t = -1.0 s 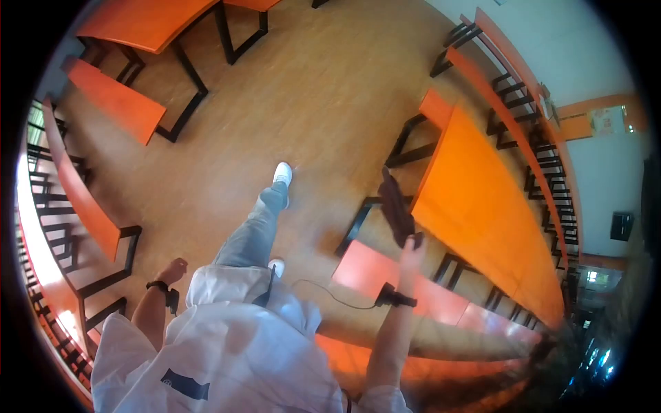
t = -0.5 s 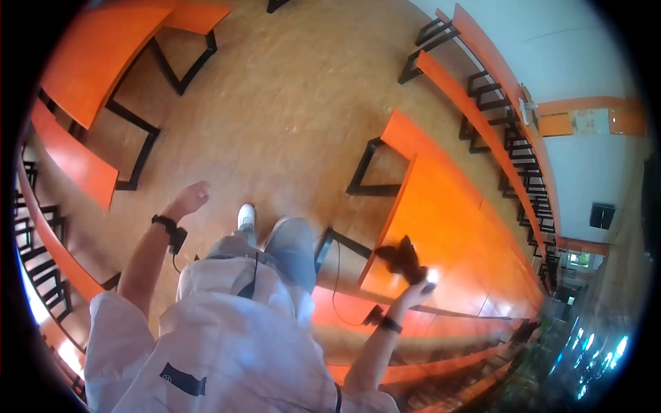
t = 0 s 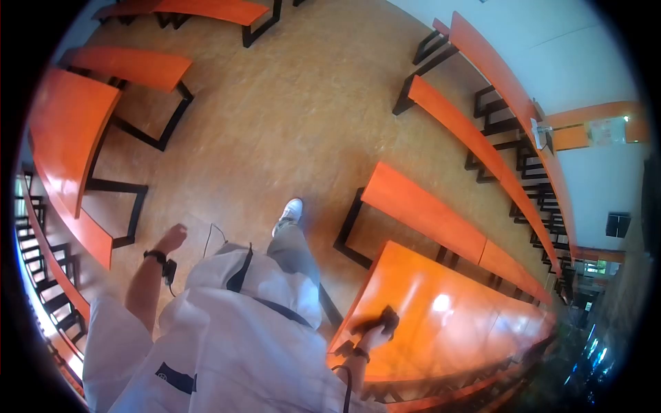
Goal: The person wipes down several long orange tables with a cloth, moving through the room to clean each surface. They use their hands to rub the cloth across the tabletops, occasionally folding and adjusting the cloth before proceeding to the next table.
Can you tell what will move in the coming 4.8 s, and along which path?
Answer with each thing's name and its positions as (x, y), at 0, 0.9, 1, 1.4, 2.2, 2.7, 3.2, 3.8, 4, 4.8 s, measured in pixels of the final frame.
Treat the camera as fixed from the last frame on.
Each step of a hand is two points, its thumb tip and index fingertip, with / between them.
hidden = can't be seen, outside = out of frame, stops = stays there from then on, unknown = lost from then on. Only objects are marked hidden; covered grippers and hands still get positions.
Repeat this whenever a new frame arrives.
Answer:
dark brown cloth: (380, 322) (389, 136) (394, 135) (396, 136) (469, 34) (439, 4) outside outside outside outside
left hand: (184, 235)/(185, 232) (269, 83)/(268, 84) (296, 50)/(294, 53) (329, 20)/(328, 22) outside/(345, 1) outside outside outside/(374, 1) (398, 11)/(398, 14) outside
right hand: (384, 323)/(390, 321) (407, 143)/(411, 152) (403, 145)/(406, 154) (406, 132)/(408, 142) (466, 35)/(471, 42) (420, 17)/(423, 23) outside outside outside outside

